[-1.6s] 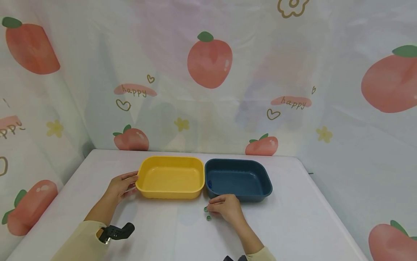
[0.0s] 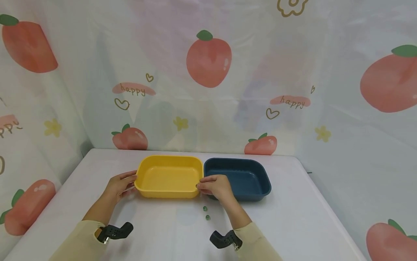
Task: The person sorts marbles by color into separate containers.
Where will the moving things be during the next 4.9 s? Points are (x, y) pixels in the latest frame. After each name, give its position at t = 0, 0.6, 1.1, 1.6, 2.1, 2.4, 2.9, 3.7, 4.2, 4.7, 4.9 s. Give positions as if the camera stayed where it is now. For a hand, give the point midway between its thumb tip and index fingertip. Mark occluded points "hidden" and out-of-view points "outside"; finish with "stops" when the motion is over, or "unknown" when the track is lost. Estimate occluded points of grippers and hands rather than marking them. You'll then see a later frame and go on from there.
green glass marble: (196, 186) (194, 186) (150, 188) stops
right hand: (206, 183) (204, 183) (206, 186) (212, 195) (215, 202) stops

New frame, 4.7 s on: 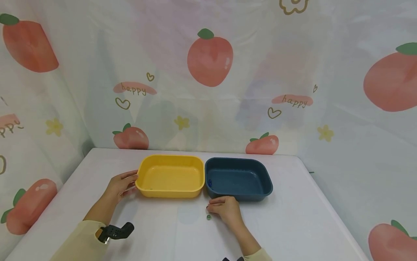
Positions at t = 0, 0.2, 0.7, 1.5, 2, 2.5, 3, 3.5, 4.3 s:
green glass marble: (207, 207) (206, 207) (204, 206) (201, 199) (198, 192) (196, 187) (194, 186) (145, 188) (145, 188)
right hand: (215, 205) (215, 205) (212, 203) (209, 194) (207, 189) (205, 184) (203, 184) (204, 185) (211, 193)

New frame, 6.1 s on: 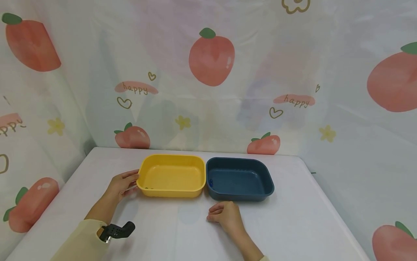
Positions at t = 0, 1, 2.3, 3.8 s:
green glass marble: (208, 217) (209, 217) (203, 199) (181, 168)
right hand: (216, 215) (217, 212) (210, 191) (206, 181)

